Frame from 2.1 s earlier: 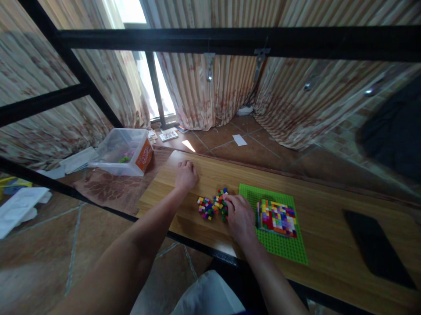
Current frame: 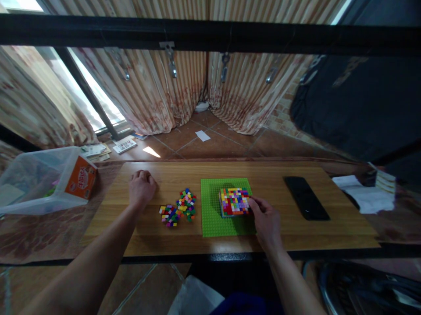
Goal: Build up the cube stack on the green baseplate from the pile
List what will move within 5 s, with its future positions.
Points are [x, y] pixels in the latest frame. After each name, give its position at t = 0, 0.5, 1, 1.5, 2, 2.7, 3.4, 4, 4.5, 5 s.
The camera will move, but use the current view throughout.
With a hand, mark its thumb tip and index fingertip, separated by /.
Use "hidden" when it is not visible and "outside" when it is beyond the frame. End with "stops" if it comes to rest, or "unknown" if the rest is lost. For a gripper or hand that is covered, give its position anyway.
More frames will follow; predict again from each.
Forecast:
small orange toy cube: [193, 217] [193, 217] [193, 217] hidden hidden hidden [190, 217] [248, 213] [248, 204] [248, 204]
right hand: [250, 199]/[248, 197] [257, 201]/[249, 200] [227, 210]/[250, 197] [238, 206]/[252, 192] [211, 186]/[218, 171] [214, 187]/[216, 175] [195, 221]/[187, 220] [246, 224]/[240, 217] [250, 208]/[245, 205] [251, 206]/[245, 204]

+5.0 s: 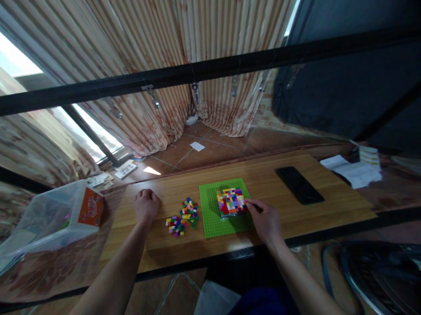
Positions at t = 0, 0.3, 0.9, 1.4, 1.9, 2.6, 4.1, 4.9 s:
small toy cube: hidden hidden hidden hidden [193, 224] [245, 208] [242, 203] hidden
right hand: [247, 202]/[243, 202] [245, 201]/[245, 201] [245, 200]/[245, 201] [200, 232]/[194, 232] [195, 228]/[190, 230] [248, 212]/[244, 208] [243, 202]/[244, 200] [243, 207]/[241, 204]

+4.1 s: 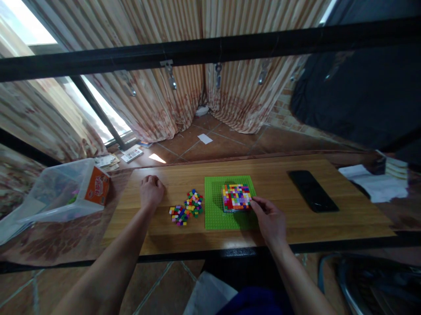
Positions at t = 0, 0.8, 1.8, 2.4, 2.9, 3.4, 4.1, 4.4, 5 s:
small red toy cube: hidden hidden [202, 214] [254, 204] [251, 202] [257, 201] [250, 201] [250, 201] hidden
right hand: [252, 200]/[251, 199] [252, 206]/[249, 203] [206, 217]/[200, 217] [257, 205]/[255, 204] [252, 203]/[253, 201] [258, 200]/[255, 200] [251, 199]/[250, 198] [251, 199]/[250, 199] [201, 221]/[194, 220]

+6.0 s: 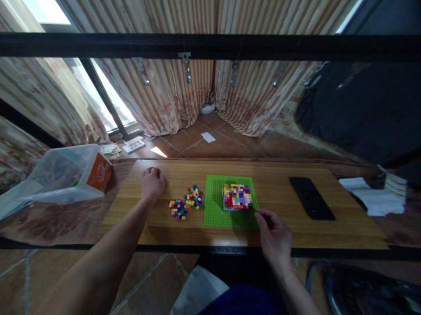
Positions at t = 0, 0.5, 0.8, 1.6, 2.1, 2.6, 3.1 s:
small pale toy cube: hidden hidden hidden hidden hidden [200, 207] [238, 215]
right hand: [256, 214]/[255, 213] [252, 209]/[251, 207] [250, 207]/[253, 207] [264, 207]/[263, 208] [208, 216]/[201, 213] [203, 208]/[199, 208] [241, 221]/[235, 216]

